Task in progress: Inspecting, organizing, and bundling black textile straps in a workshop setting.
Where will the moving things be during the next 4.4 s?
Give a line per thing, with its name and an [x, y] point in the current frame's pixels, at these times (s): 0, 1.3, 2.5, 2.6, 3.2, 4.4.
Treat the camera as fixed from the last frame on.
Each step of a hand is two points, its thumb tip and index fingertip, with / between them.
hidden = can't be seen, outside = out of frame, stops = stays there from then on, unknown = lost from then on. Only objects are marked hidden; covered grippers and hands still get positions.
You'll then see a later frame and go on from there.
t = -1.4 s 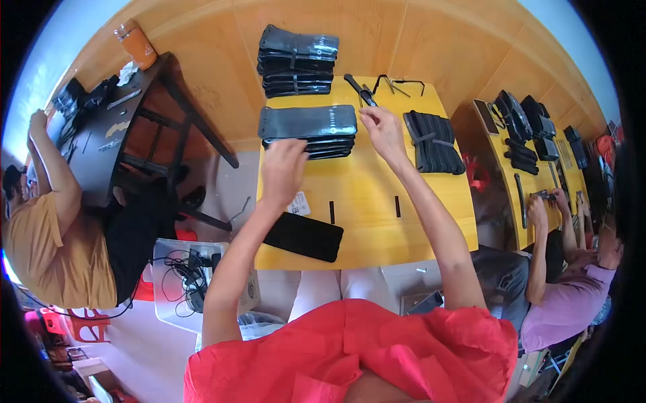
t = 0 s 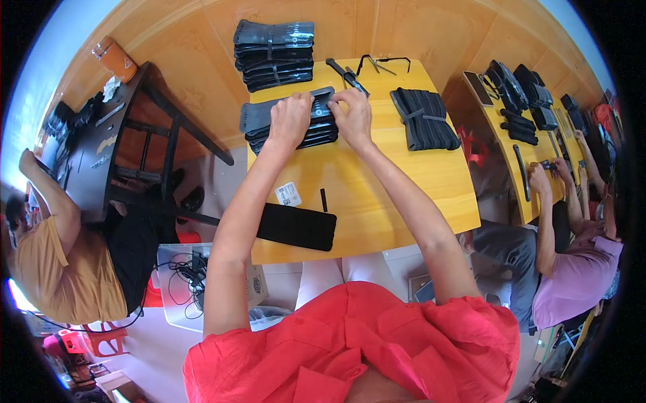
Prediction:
black and grey fabric pad: [273, 112] [278, 62] [279, 75] [278, 72] [208, 74] [255, 234]
left hand: [311, 99]/[304, 103] [280, 66]/[275, 68] [278, 83]/[278, 80] [273, 80]/[273, 78] [181, 62]/[180, 77] [216, 226]/[220, 232]
right hand: [331, 104]/[336, 100] [310, 123]/[311, 104] [275, 137]/[278, 107] [275, 137]/[278, 107] [278, 143]/[280, 109] [292, 231]/[286, 217]

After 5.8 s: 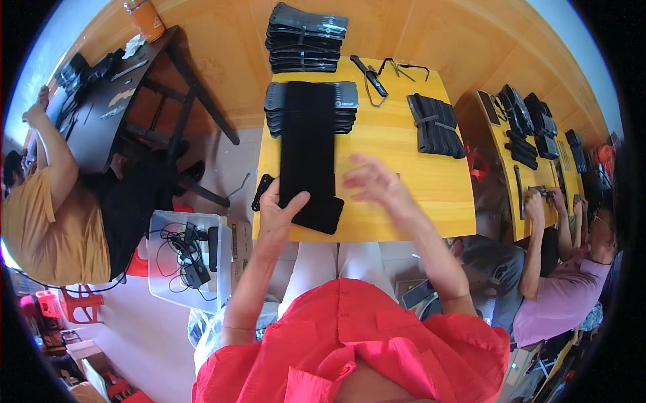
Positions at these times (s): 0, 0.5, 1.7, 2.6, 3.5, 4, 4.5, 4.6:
black and grey fabric pad: [308, 146] [312, 146] [317, 88] [318, 90] [308, 95] stops
black and grey fabric pad: [311, 215] [311, 215] [311, 215] [311, 215] [294, 216] [310, 218] [317, 202] [317, 200]
left hand: [313, 200]/[309, 179] [257, 136]/[261, 127] [297, 74]/[290, 63] [311, 90]/[304, 71] [265, 206]/[250, 190] [268, 205]/[261, 191] [265, 193]/[262, 179] [262, 192]/[262, 178]
right hand: [364, 180]/[354, 160] [367, 137]/[363, 134] [346, 74]/[346, 66] [334, 99]/[336, 81] [332, 221]/[334, 211] [355, 215]/[359, 207] [371, 210]/[371, 204] [377, 207]/[375, 202]

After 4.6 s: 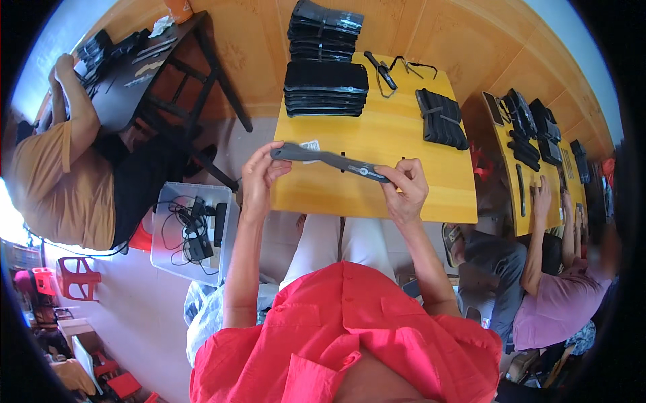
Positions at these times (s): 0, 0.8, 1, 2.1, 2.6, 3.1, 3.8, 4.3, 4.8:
black and grey fabric pad: [329, 160] [328, 69] [326, 64] [326, 75] stops
thin grey tie strip: [381, 88] [381, 88] [381, 88] [381, 88] [381, 88] [381, 88] [381, 88] [399, 71] [453, 89]
narrow black strap: [381, 71] [381, 71] [381, 71] [381, 71] [381, 71] [381, 71] [381, 71] [386, 78] [419, 114]
left hand: [277, 155]/[279, 143] [288, 68]/[287, 63] [289, 64]/[286, 61] [286, 76]/[282, 71] [277, 89]/[269, 82] [295, 189]/[290, 180] [299, 199]/[296, 192] [301, 201]/[298, 195] [300, 186]/[300, 181]
right hand: [384, 175]/[381, 168] [369, 78]/[368, 66] [361, 71]/[361, 62] [359, 84]/[357, 75] [386, 120]/[385, 112] [429, 179]/[428, 176] [389, 110]/[391, 106] [409, 78]/[410, 81] [459, 54]/[457, 59]

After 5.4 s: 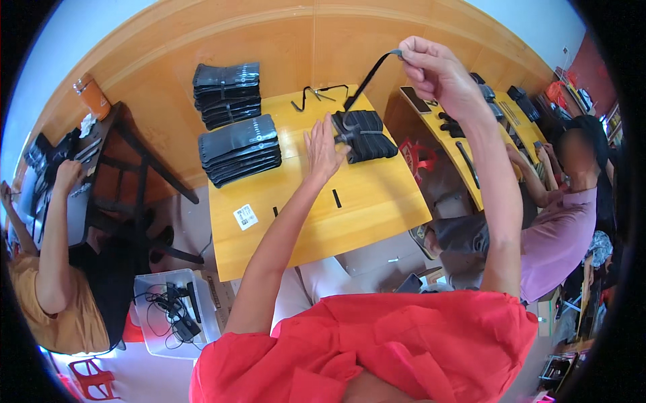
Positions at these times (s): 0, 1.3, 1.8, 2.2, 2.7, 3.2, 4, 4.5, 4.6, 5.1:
thin grey tie strip: [370, 75] [435, 174] [365, 198] [319, 194] [303, 191] [253, 150] [248, 155] [250, 159] stops
narrow black strap: [340, 129] [320, 129] [320, 121] stops
left hand: [344, 145]/[329, 116] [335, 139]/[323, 130] [334, 219]/[337, 231] [286, 224]/[295, 231] [272, 243]/[280, 246] [258, 218]/[267, 218] [256, 191]/[262, 190] stops
right hand: [405, 49]/[409, 60] [454, 189]/[460, 181] [392, 190]/[398, 182] [361, 157]/[366, 156] [348, 140]/[349, 141] [260, 78]/[261, 80] [239, 126]/[241, 127] [251, 146]/[246, 149] [249, 149]/[245, 150] [252, 155]/[249, 158]

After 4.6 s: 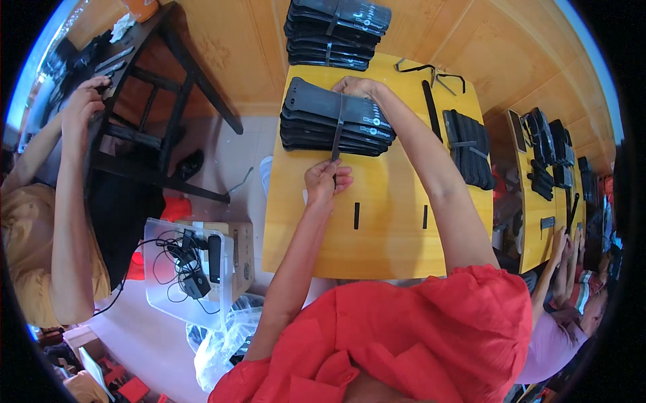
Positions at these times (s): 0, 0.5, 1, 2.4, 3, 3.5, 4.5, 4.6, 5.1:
black and grey fabric pad: [338, 107] [343, 114] [344, 113] [356, 112] [371, 113] [403, 116] hidden hidden hidden
stack of black and grey pads: [337, 120] [338, 128] [337, 130] [340, 129] [349, 126] [366, 118] [387, 145] [383, 147] [397, 158]
thin grey tie strip: [340, 124] [344, 128] [338, 129] [346, 128] [357, 135] [378, 142] [357, 168] [363, 168] [387, 167]
left hand: [335, 161]/[340, 162] [336, 164]/[340, 164] [326, 166]/[325, 162] [321, 161]/[322, 156] [323, 153]/[328, 151] [333, 144]/[336, 140] [349, 162]/[345, 155] [359, 174]/[356, 167] [378, 174]/[379, 169]
right hand: [336, 105]/[330, 105] [340, 116]/[333, 117] [340, 118]/[335, 115] [343, 119]/[339, 120] [351, 112]/[344, 112] [370, 98]/[362, 96] [382, 109]/[377, 111] [382, 118]/[378, 121] [383, 134]/[377, 137]

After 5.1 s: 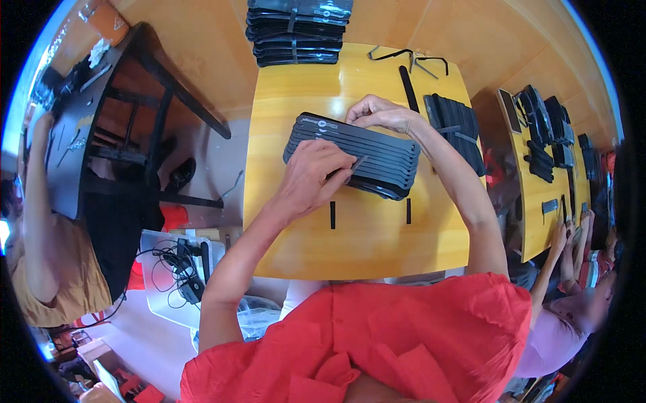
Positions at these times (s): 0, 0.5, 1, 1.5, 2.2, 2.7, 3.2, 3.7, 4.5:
stack of black and grey pads: [352, 155] [357, 155] [359, 156] [364, 142] [378, 163] [377, 168] [370, 167] [367, 167] [372, 177]
thin grey tie strip: [358, 163] [354, 175] [369, 125] [372, 147] [375, 177] [374, 181] [367, 177] [364, 176] [371, 149]
left hand: [345, 172]/[345, 166] [352, 181]/[355, 170] [356, 174]/[357, 168] [362, 158]/[359, 157] [386, 161]/[385, 154] [385, 159]/[381, 153] [381, 153]/[372, 152] [376, 157]/[371, 149] [391, 183]/[378, 161]
right hand: [354, 128]/[349, 132] [354, 122]/[353, 129] [367, 118]/[368, 122] [370, 116]/[369, 116] [371, 142]/[359, 141] [363, 138]/[365, 137] [360, 135]/[360, 134] [365, 131]/[359, 132] [355, 135]/[366, 149]

